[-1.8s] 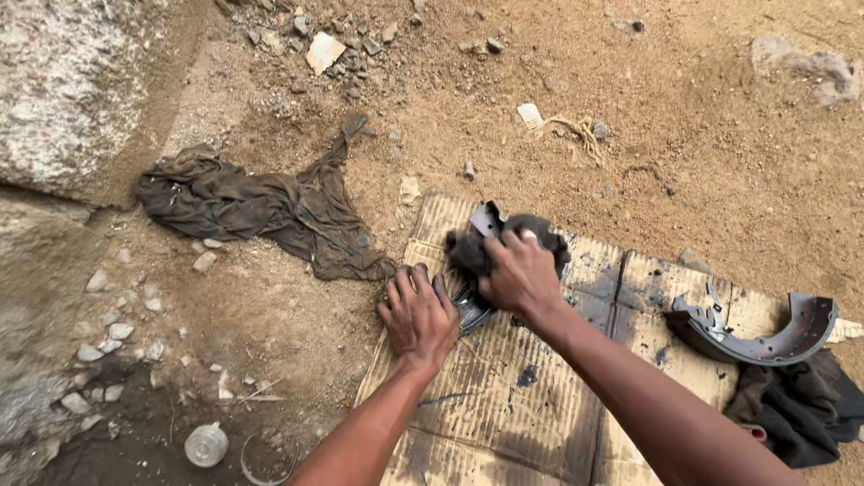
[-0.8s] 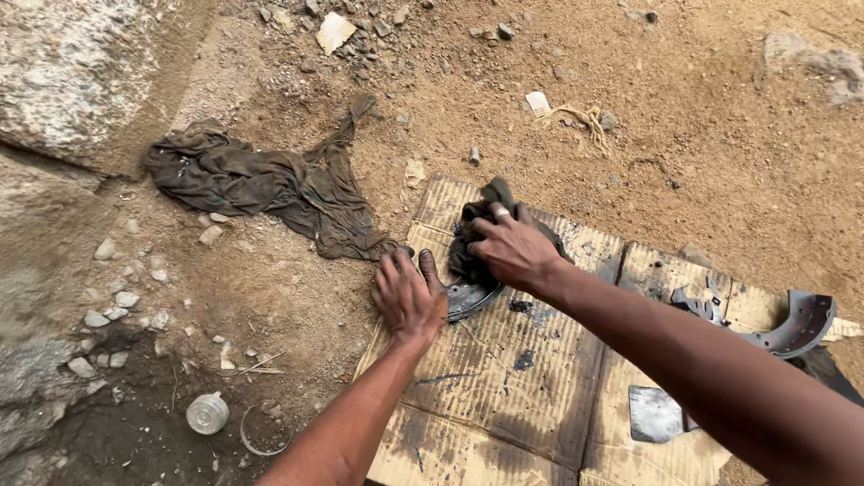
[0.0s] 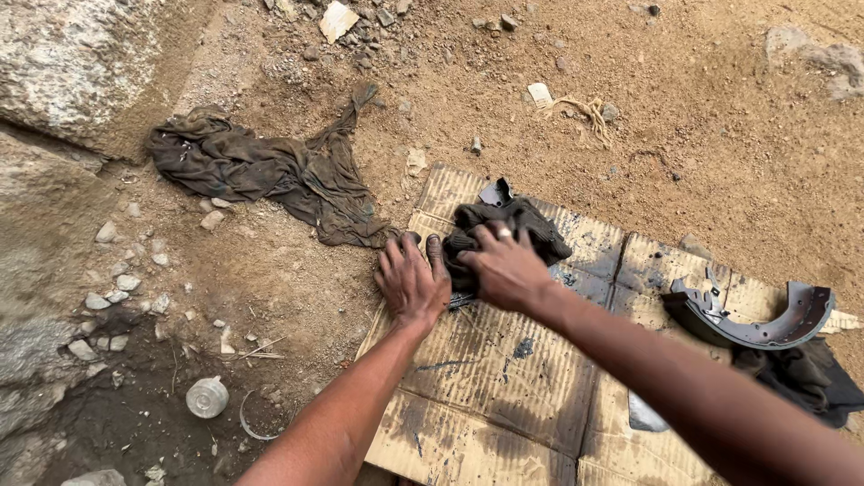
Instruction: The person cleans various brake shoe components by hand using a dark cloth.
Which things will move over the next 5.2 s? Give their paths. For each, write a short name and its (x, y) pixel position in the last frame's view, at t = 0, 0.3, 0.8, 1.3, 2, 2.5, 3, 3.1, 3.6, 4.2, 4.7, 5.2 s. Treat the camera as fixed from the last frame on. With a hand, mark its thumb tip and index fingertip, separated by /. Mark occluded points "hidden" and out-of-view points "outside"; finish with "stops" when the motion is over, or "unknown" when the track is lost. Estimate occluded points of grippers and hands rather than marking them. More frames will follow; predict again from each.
dark ribbed cloth: (505, 235) (475, 216) (503, 257) (499, 257) (502, 254) (490, 253) (495, 259) (490, 259) (495, 259) (485, 251) (495, 226) (500, 221)
curved metal brake shoe: (479, 277) (484, 276) (506, 214) (504, 213) (502, 212) (486, 256) (496, 220) (484, 268) (498, 218) (469, 293) (478, 283) (481, 283)
left hand: (437, 248)/(402, 231) (440, 251)/(402, 235) (417, 235)/(400, 233) (423, 240)/(405, 234) (424, 237)/(400, 223) (402, 250)/(387, 241) (419, 253)/(390, 234) (419, 251)/(390, 237) (412, 237)/(386, 234) (434, 242)/(411, 232) (443, 243)/(418, 231) (447, 247)/(421, 236)
right hand: (469, 281)/(459, 254) (482, 229)/(460, 214) (464, 331)/(449, 305) (455, 316)/(444, 301) (460, 313)/(443, 297) (463, 299)/(461, 287) (449, 315)/(437, 302) (467, 314)/(457, 298) (467, 315)/(444, 301) (514, 279)/(483, 269) (527, 252)/(502, 251) (527, 245)/(507, 240)

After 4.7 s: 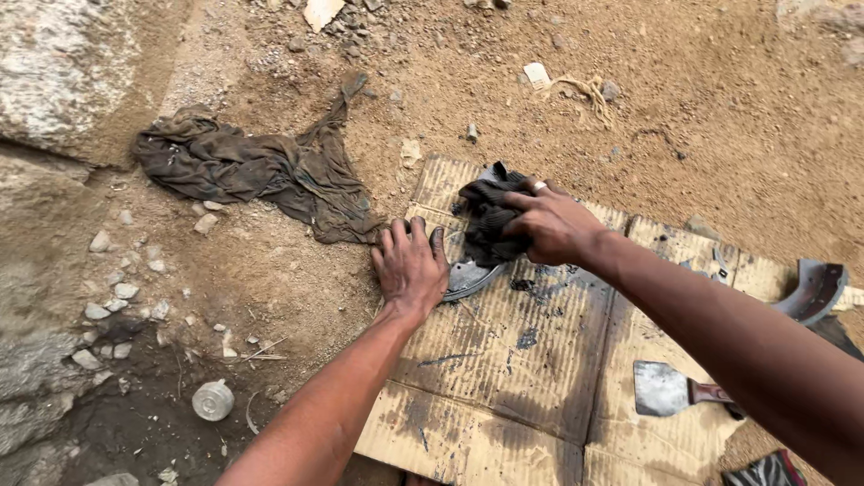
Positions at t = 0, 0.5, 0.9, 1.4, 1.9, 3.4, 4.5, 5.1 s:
dark ribbed cloth: (494, 216) (499, 211) (502, 228) (554, 186) (530, 169) (548, 190) (571, 179) (622, 224)
curved metal brake shoe: (478, 274) (480, 274) (476, 280) (492, 248) (493, 246) (470, 243) (480, 258) (497, 258)
left hand: (442, 234)/(417, 223) (446, 238)/(420, 229) (445, 246)/(424, 232) (450, 241)/(427, 234) (447, 250)/(428, 230) (498, 206)/(556, 238) (510, 246)/(527, 216) (499, 248)/(488, 249)
right hand: (526, 241)/(501, 242) (527, 235)/(506, 230) (519, 267)/(497, 253) (542, 206)/(565, 150) (509, 163)/(519, 153) (538, 187)/(580, 172) (582, 187)/(630, 154) (631, 208)/(658, 197)

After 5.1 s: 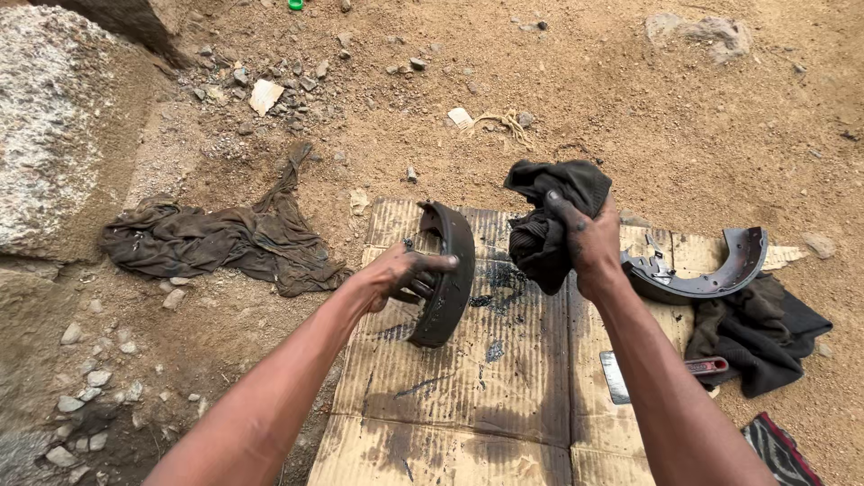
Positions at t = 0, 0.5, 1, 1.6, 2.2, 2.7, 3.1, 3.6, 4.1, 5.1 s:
dark ribbed cloth: (551, 216) (436, 234) (414, 258) (417, 268) (405, 292) (437, 351) (473, 281) (463, 326) (430, 274) (497, 224)
curved metal brake shoe: (450, 274) (446, 311) (432, 320) (433, 332) (423, 303) (417, 299) (414, 296) (434, 283) (425, 293) (414, 297)
left hand: (448, 264)/(441, 268) (400, 215)/(403, 237) (405, 225)/(397, 232) (419, 229)/(430, 247) (407, 239)/(417, 263) (403, 239)/(419, 263) (398, 228)/(419, 241) (409, 217)/(420, 244) (370, 227)/(434, 254) (407, 235)/(399, 265)
right hand: (551, 199)/(576, 185) (426, 259)/(442, 222) (423, 317)/(396, 287) (417, 305)/(414, 263) (404, 312)/(398, 278) (461, 395)/(440, 376) (472, 313)/(475, 273) (474, 389)/(458, 381) (413, 292)/(426, 260) (495, 191)/(508, 185)

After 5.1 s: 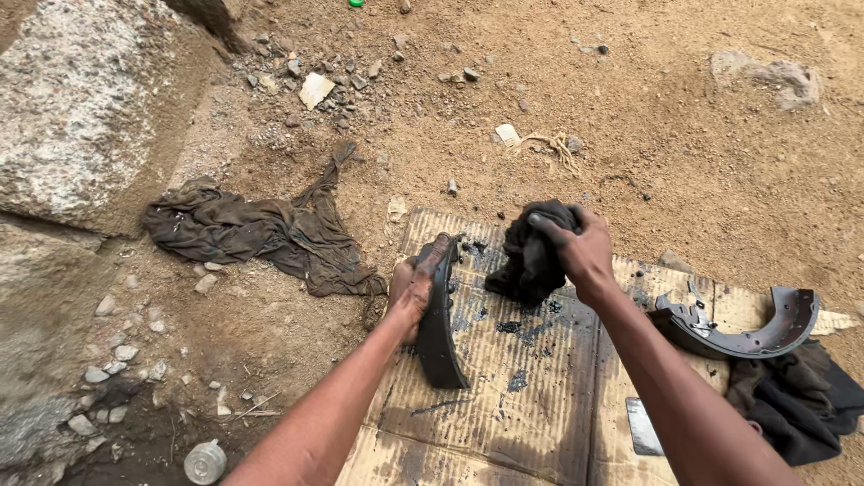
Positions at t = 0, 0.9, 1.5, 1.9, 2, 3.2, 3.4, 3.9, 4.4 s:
dark ribbed cloth: (532, 252) (492, 250) (482, 256) (539, 215) (553, 218) (529, 253) (556, 235) (530, 263) (518, 240)
curved metal brake shoe: (436, 313) (432, 317) (434, 314) (434, 285) (443, 277) (483, 294) (471, 290) stops
left hand: (436, 250)/(423, 277) (423, 258)/(404, 264) (442, 257)/(434, 276) (469, 285)/(444, 244) (475, 291)/(452, 231) (514, 331)/(495, 285) (504, 323)/(481, 276) (502, 329)/(480, 275) (502, 325)/(476, 267)
right hand: (535, 220)/(547, 214) (464, 214)/(467, 190) (459, 220)/(455, 210) (542, 195)/(554, 165) (561, 199)/(560, 166) (512, 244)/(519, 218) (558, 200)/(571, 181) (532, 297)/(540, 207) (507, 246)/(523, 213)

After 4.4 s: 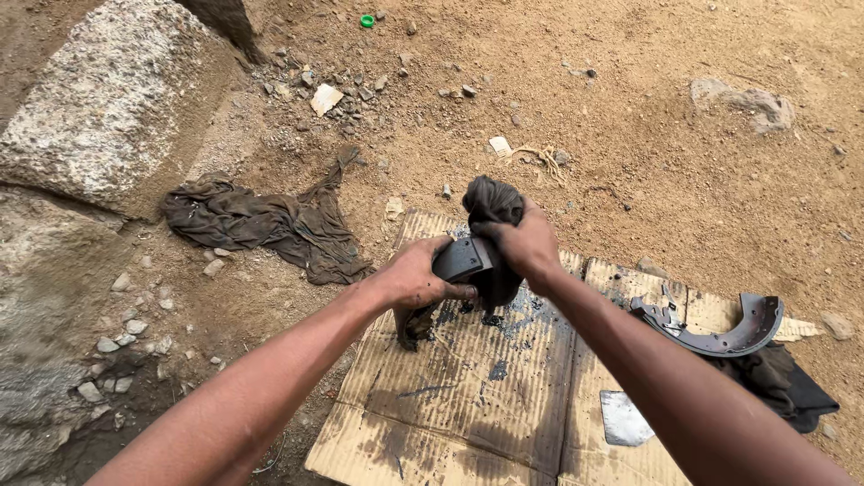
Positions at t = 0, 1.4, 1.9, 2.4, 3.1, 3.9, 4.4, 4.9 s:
dark ribbed cloth: (494, 227) (502, 230) (511, 238) (548, 241) (572, 247) (515, 261) (560, 290) (532, 288)
left hand: (473, 301)/(455, 253) (472, 298)/(449, 252) (468, 303)/(452, 264) (466, 304)/(450, 271) (476, 269)/(459, 249) (481, 190)/(459, 210) (474, 176)/(457, 199) (465, 175)/(441, 194)
right hand: (483, 231)/(500, 204) (494, 241)/(494, 220) (514, 250)/(505, 231) (551, 215)/(540, 220) (584, 217)/(577, 227) (529, 255)/(523, 204) (604, 328)/(573, 259) (543, 305)/(537, 269)

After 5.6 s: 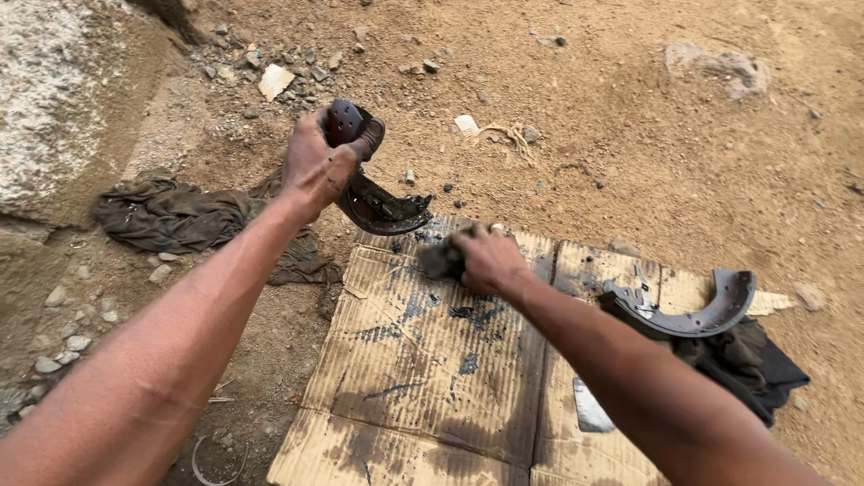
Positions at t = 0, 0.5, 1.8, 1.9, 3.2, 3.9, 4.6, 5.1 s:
dark ribbed cloth: (444, 259) (456, 392) (402, 254) (401, 250) (513, 281) (525, 278) (431, 304) (500, 292)
curved metal brake shoe: (365, 192) (361, 205) (324, 177) (323, 181) (354, 218) (404, 254) (403, 239) (411, 251)
left hand: (372, 137)/(354, 137) (375, 139)/(348, 140) (304, 105)/(291, 96) (303, 110)/(290, 95) (353, 150)/(331, 156) (400, 172)/(383, 193) (407, 184)/(391, 189) (415, 174)/(395, 196)
right hand: (472, 266)/(453, 240) (474, 386)/(453, 365) (427, 263)/(397, 233) (425, 260)/(398, 228) (529, 286)/(516, 271) (551, 259)/(536, 261) (448, 284)/(417, 271) (516, 260)/(496, 252)

